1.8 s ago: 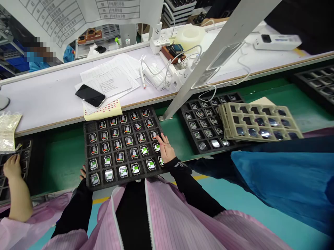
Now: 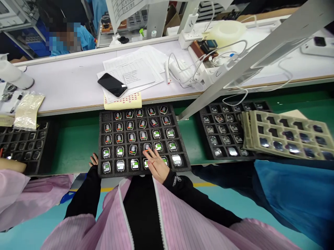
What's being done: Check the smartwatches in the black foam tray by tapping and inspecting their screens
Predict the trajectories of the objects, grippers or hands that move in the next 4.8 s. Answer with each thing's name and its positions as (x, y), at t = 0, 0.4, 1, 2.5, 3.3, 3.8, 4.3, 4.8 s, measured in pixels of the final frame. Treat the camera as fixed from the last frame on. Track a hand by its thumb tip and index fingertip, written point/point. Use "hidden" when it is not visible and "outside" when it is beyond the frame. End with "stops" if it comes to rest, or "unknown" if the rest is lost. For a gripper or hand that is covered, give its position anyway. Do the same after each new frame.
right hand: (148, 163)/(143, 150) (138, 165)/(132, 153) (148, 148)/(154, 133) (114, 155)/(111, 143) (117, 157)/(119, 141) (115, 140)/(120, 129) (106, 140)/(109, 129) (125, 138)/(130, 127)

